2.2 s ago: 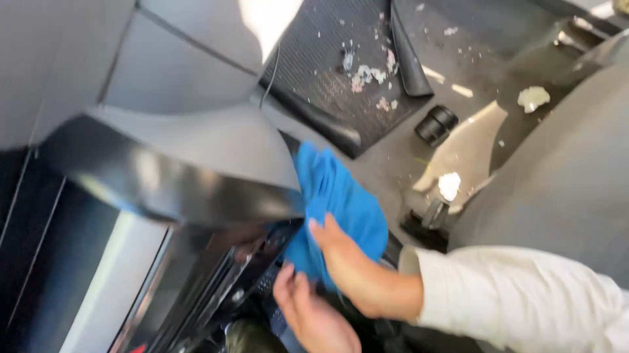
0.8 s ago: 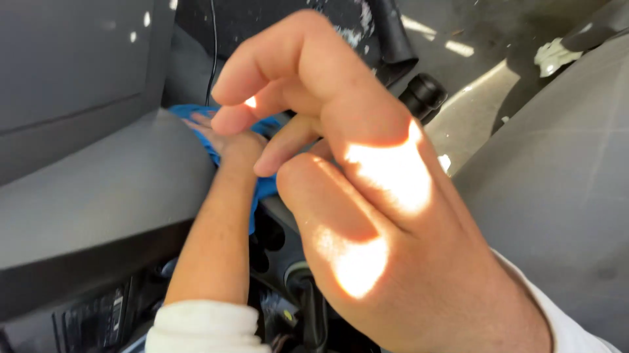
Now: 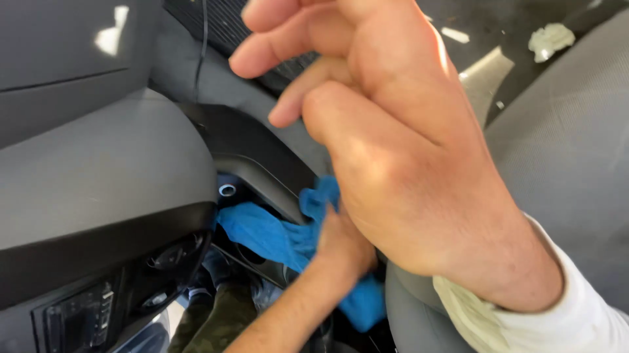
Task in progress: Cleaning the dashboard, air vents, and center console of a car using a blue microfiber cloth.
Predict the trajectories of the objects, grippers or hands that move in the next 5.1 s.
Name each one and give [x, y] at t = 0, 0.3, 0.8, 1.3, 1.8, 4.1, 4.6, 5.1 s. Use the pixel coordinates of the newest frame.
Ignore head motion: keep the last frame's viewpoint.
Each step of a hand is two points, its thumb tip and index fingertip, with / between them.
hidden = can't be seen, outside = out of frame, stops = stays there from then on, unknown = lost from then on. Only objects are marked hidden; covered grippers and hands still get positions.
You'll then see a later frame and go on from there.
blue microfiber cloth: [300, 240] [286, 258] [267, 284] [297, 220] hidden [391, 294] [385, 308] outside
left hand: [375, 236]/[374, 195] [381, 239]/[384, 221] [282, 283]/[261, 265] [240, 201]/[239, 189] [249, 190]/[253, 179] [375, 289]/[378, 275] [352, 319]/[353, 311] outside
right hand: [343, 98]/[289, 9] [239, 224]/[236, 219] [261, 287]/[245, 280] [279, 253]/[251, 256] [258, 305]/[225, 310] unknown

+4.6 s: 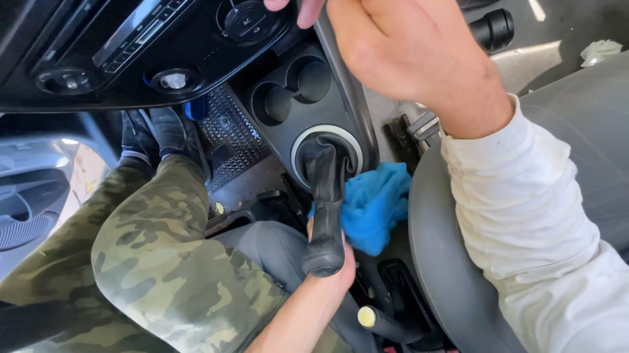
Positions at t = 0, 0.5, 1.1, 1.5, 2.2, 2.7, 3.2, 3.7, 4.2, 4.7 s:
blue microfiber cloth: [371, 204] [210, 206] [235, 301] [275, 263] [256, 171] [239, 162] [237, 108] [229, 142] [231, 139] [227, 153]
black gear shift lever: [325, 238] [325, 238] [327, 253] [291, 203] [284, 189] [278, 179] [285, 198] [270, 189] [278, 193] [273, 194]
left hand: [335, 204]/[337, 199] [210, 221]/[194, 201] [209, 343]/[180, 324] [269, 292]/[256, 254] [278, 185]/[276, 159] [235, 167]/[243, 149] [258, 186]/[277, 164] [243, 183]/[232, 162] [255, 183]/[246, 163] [239, 210]/[250, 183]

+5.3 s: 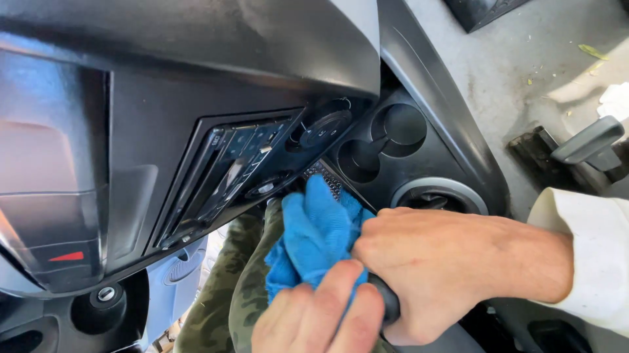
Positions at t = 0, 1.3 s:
black gear shift lever: [385, 299] [373, 303]
left hand: [354, 298]/[360, 286] [333, 311]/[339, 295]
right hand: [398, 326]/[401, 301] [402, 327]/[379, 301]

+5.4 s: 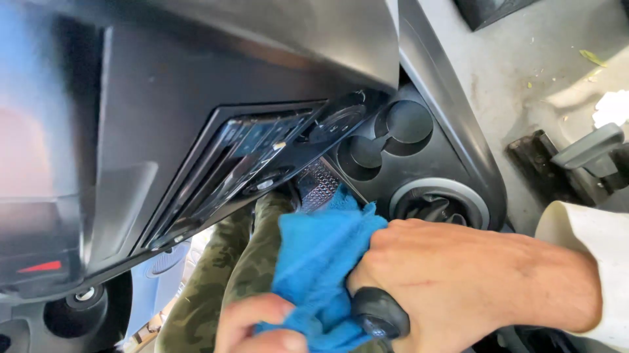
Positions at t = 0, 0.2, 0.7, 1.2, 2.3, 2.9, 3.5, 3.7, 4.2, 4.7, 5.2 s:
blue microfiber cloth: [319, 270] [325, 259] [376, 251] [348, 267] [462, 316] [474, 305] [447, 301] [443, 294] [434, 295] [460, 347] [272, 332]
black gear shift lever: [379, 312] [389, 307] hidden hidden hidden hidden hidden hidden hidden outside outside
left hand: [300, 339]/[291, 335] [338, 330]/[325, 316] [387, 335]/[386, 314] [424, 346]/[408, 324] outside outside/[428, 304] outside/[468, 318] [508, 329]/[456, 301] [483, 317]/[426, 283] [484, 305]/[504, 308] outside/[238, 322]
right hand: [403, 351]/[405, 315] [404, 338]/[411, 308] [401, 341]/[379, 304] [436, 306]/[392, 272] [529, 82]/[469, 108] [547, 73]/[491, 113] [487, 110]/[463, 139] [476, 120]/[456, 152] [493, 95]/[502, 139] [523, 104]/[522, 142] outside

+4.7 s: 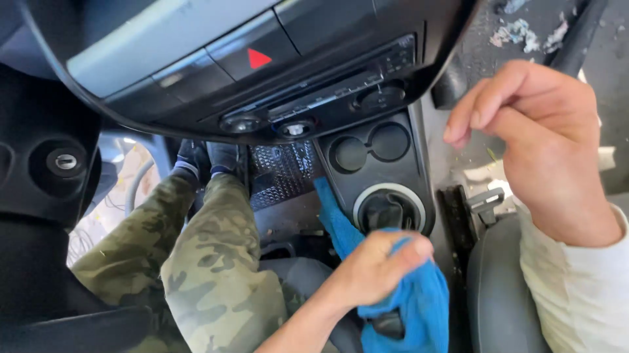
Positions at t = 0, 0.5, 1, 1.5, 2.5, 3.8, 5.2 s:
blue microfiber cloth: [398, 284] [263, 248] [330, 190] [344, 174] [340, 186] [354, 193] [338, 205]
black gear shift lever: [389, 319] [384, 321] [378, 264] stops
left hand: [426, 247]/[428, 264] [181, 247]/[229, 236] [324, 154]/[321, 149] [337, 179]/[342, 167] [344, 195]/[351, 147] [359, 164]/[366, 143] [377, 164]/[381, 143]
right hand: [488, 114]/[488, 124] [408, 351]/[378, 319] [377, 326]/[357, 296] [603, 80]/outside [561, 95]/[562, 100] [537, 113]/[532, 126] [446, 142]/[421, 156]

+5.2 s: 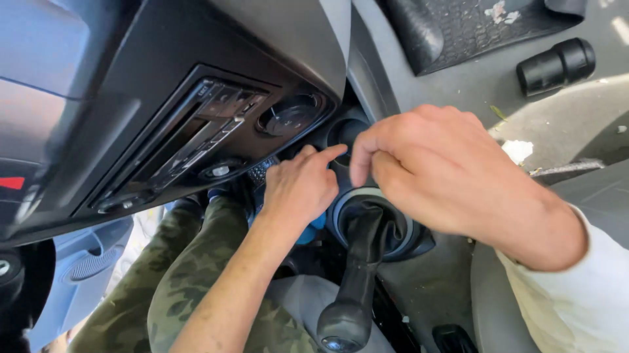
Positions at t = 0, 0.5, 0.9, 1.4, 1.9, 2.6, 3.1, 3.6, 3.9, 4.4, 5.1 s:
blue microfiber cloth: [310, 228] [303, 226] [268, 182] [259, 181] [278, 172] [316, 153] [292, 185] [289, 172] [301, 172] [342, 175] [331, 210]
left hand: [342, 174]/[345, 146] [322, 164]/[334, 148] [322, 153]/[319, 153] [319, 158]/[311, 142] [319, 174]/[302, 155] [358, 191]/[339, 135] [395, 145]/[367, 148] [387, 150]/[372, 152] [327, 176]/[335, 162] [355, 147]/[366, 140] [361, 155]/[363, 154]
right hand: [381, 158]/[358, 179] [356, 168]/[344, 156] [333, 183]/[327, 150] [337, 180]/[326, 151] [356, 166]/[320, 136] [392, 106]/[362, 91] [397, 69]/[363, 46] [389, 72]/[363, 53] [391, 107]/[366, 80] [394, 87]/[369, 77] [384, 85]/[374, 71]

